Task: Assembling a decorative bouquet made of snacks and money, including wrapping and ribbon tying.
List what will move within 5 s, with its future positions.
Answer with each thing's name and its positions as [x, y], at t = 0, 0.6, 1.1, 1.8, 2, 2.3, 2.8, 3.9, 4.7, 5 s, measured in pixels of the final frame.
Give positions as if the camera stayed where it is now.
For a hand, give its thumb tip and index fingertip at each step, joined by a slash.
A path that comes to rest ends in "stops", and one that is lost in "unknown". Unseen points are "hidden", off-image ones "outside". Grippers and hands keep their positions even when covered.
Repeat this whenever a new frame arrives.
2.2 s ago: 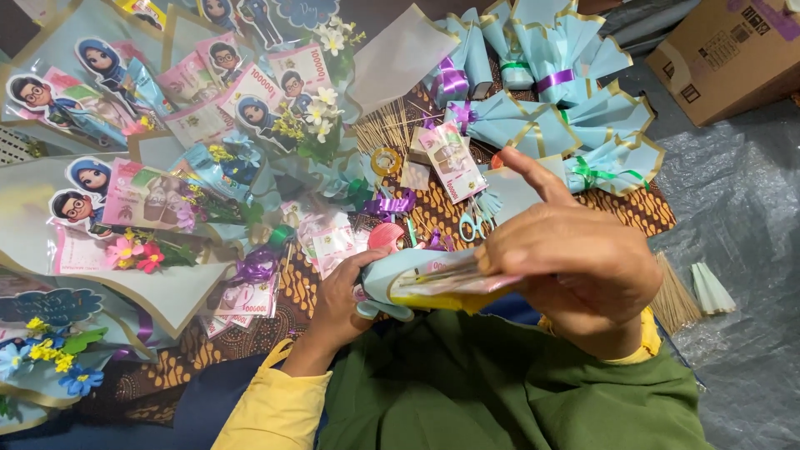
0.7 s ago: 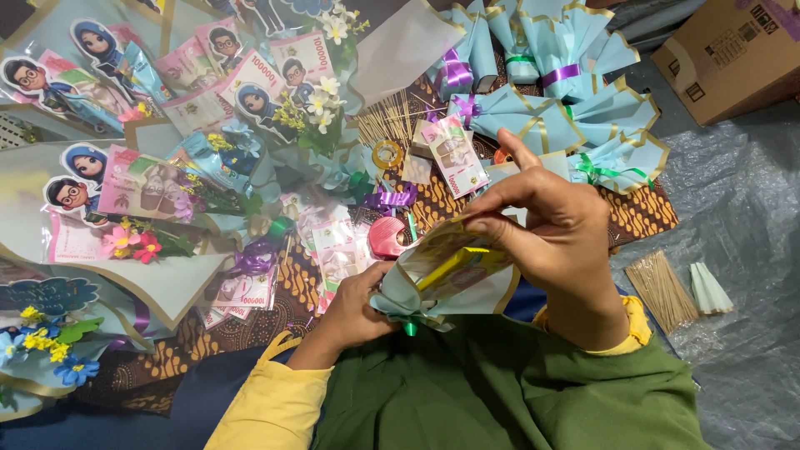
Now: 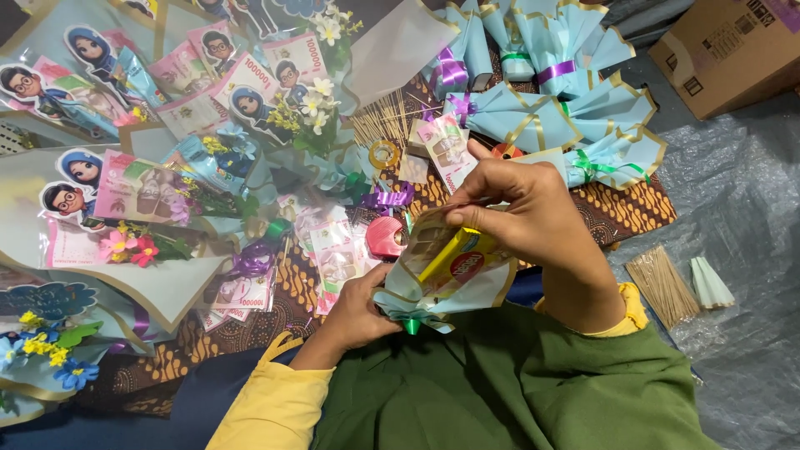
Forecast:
bouquet with yellow Nabati wafer and banknotes: [450, 265] [435, 244] [457, 257] [468, 272] [471, 273] [472, 271] [473, 273] [373, 215] [221, 144] [173, 149]
left hand: [411, 324]/[409, 269] [405, 324]/[404, 281] [415, 330]/[413, 288] [418, 354]/[418, 311] [418, 354]/[418, 313] [420, 352]/[422, 308] [420, 349]/[419, 305] [406, 293]/[383, 257] [327, 256]/[295, 219] [298, 259]/[256, 220]
right hand: [445, 213]/[455, 209] [491, 149]/[483, 138] [458, 185]/[461, 184] [458, 193]/[463, 195] [455, 199]/[461, 198] [455, 201]/[464, 202] [452, 208]/[462, 210] [412, 176]/[413, 166] [468, 196]/[468, 189] [468, 195]/[470, 188]

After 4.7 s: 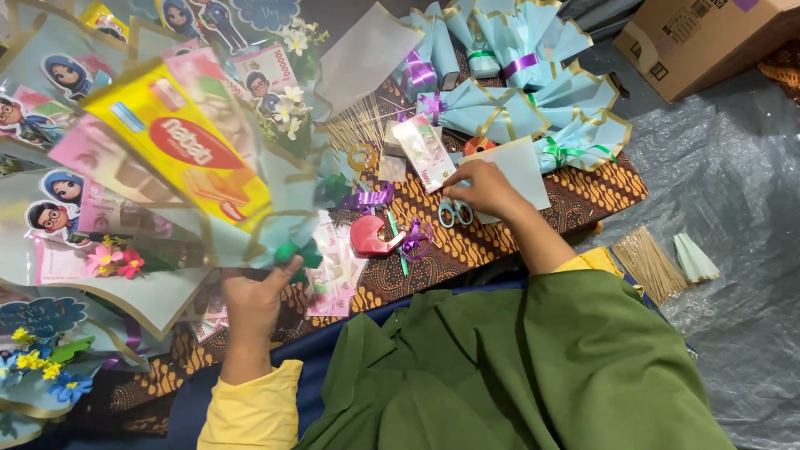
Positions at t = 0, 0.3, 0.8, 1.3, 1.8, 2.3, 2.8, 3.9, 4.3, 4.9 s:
bouquet with yellow Nabati wafer and banknotes: [194, 156] [146, 165] [86, 191] [174, 185] [213, 191] [260, 188] [329, 192] [252, 167] stops
red tape dispenser: [371, 236] [371, 236] [371, 236] [374, 218] [394, 210] stops
pink banknote on a skewer: [424, 154] [422, 156] [436, 142] stops
pile of plastic-wrapped pink banknotes: [332, 266] [332, 266] [332, 266] [332, 266] [337, 269] [337, 284] stops
left hand: [307, 257]/[273, 224] [278, 263]/[235, 228] [241, 258]/[177, 230] [297, 261]/[255, 225] [317, 258]/[280, 234] [359, 278]/[332, 244] [366, 283]/[297, 222] [302, 255]/[273, 236] [304, 253]/[275, 237] [339, 274]/[287, 256]
right hand: [444, 191]/[444, 185] [446, 191]/[447, 184] [413, 208]/[415, 179] [387, 237]/[363, 219] [352, 323]/[324, 287] [359, 281]/[359, 215] [375, 276]/[373, 229] [315, 245]/[319, 221] [319, 239]/[325, 214] [320, 244]/[328, 222]

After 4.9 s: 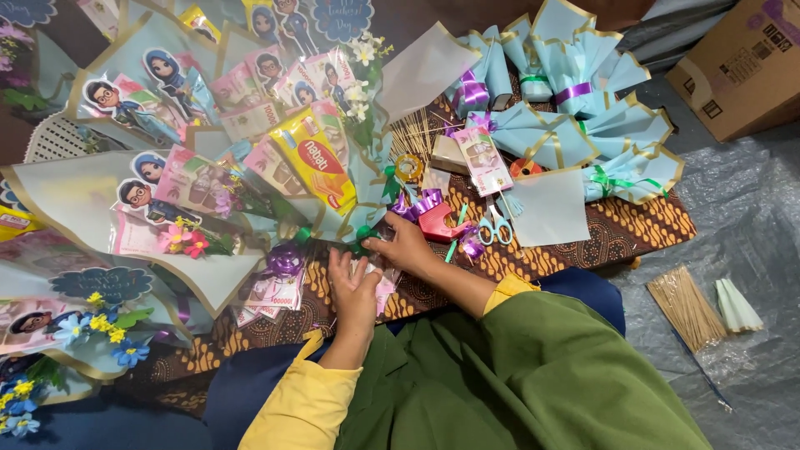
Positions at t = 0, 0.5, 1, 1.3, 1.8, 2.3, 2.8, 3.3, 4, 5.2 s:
bouquet with yellow Nabati wafer and banknotes: [319, 165] [322, 162] [337, 117] stops
blue gold-edged bouquet wrapper with purple ribbon: [481, 75] [481, 75] [481, 75] [481, 75] [481, 64] [547, 27] [353, 187] [364, 203] [411, 221] [392, 195]
pile of plastic-wrapped pink banknotes: [375, 281] [376, 276] [383, 248] [396, 245] stops
left hand: [378, 275]/[329, 253] [378, 276]/[336, 248] [400, 276]/[403, 257] [402, 276]/[406, 257] [402, 276]/[409, 258] [408, 276]/[413, 259] [416, 283]/[414, 260] [414, 283]/[400, 265] [410, 283]/[380, 247] [401, 284]/[389, 262]
right hand: [362, 245]/[370, 225] [383, 240]/[380, 220] [496, 131]/[493, 122] [488, 88]/[494, 81] [462, 91]/[492, 49] [532, 83]/[579, 58] [404, 262]/[445, 212] [420, 293]/[447, 242] [434, 299]/[448, 256] [495, 193]/[493, 162]

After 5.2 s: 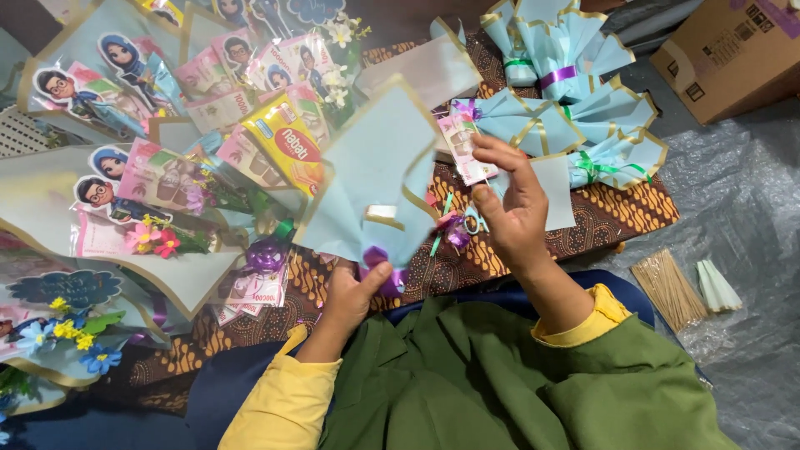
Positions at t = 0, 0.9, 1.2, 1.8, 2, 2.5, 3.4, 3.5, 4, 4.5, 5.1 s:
blue gold-edged bouquet wrapper with purple ribbon: [375, 188] [335, 189] [307, 185] [305, 198] [308, 199] [299, 198] [284, 195] [279, 196] stops
scissors with light blue handles: [474, 220] [474, 220] [474, 220] [474, 220] [474, 220] [474, 220] [475, 204] [474, 204] [479, 208] [478, 228] [483, 236]
left hand: [386, 278]/[374, 256] [380, 269]/[371, 232] [374, 276]/[356, 233] [382, 265]/[361, 236] [382, 260]/[356, 230] [378, 256]/[372, 265] [374, 269]/[359, 254] [373, 268]/[354, 249] [362, 264]/[344, 246] [360, 265]/[341, 243] [360, 266]/[336, 239]
right hand: [478, 186]/[475, 153] [405, 250]/[404, 231] [406, 263]/[405, 255] [393, 269]/[398, 270] [394, 269]/[400, 271] [395, 266]/[399, 269] [471, 216]/[485, 212] [468, 216]/[484, 210] [472, 222]/[489, 209] [474, 239]/[484, 219] [465, 252]/[466, 232]

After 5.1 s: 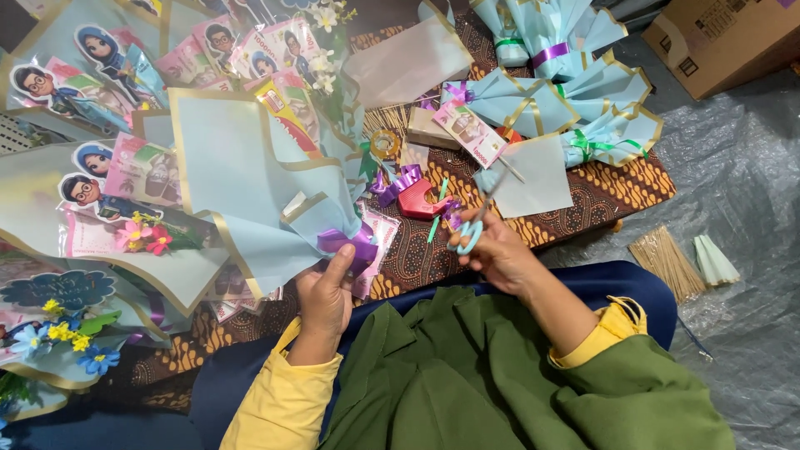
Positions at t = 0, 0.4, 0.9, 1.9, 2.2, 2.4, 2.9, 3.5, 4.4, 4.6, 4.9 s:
blue gold-edged bouquet wrapper with purple ribbon: [265, 190] [286, 190] [314, 196] [194, 199] [198, 192] [213, 186] [229, 184] stops
scissors with light blue handles: [479, 220] [442, 250] [442, 241] [429, 281] [422, 279] stops
left hand: [356, 255]/[330, 230] [360, 255]/[344, 233] [399, 264]/[369, 236] [338, 257]/[301, 232] [347, 256]/[307, 226] [345, 257]/[309, 227] [354, 262]/[318, 231] stops
right hand: [461, 237]/[462, 217] [423, 283]/[423, 247] [407, 264]/[422, 240] [429, 302]/[411, 267] [434, 307]/[412, 275] [435, 312]/[411, 278] [431, 310]/[409, 272] stops

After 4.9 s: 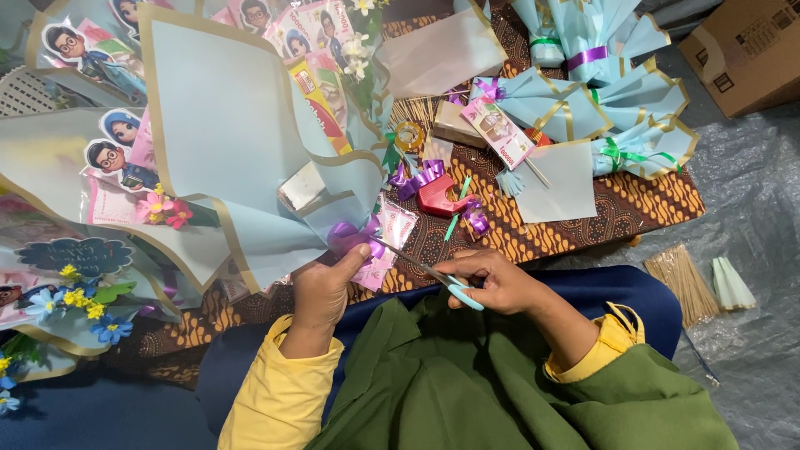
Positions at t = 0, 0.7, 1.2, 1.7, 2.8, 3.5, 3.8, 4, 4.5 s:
blue gold-edged bouquet wrapper with purple ribbon: [254, 159] [240, 165] [240, 164] [235, 163] [244, 165] [243, 165] [247, 165] [250, 164] [256, 163]

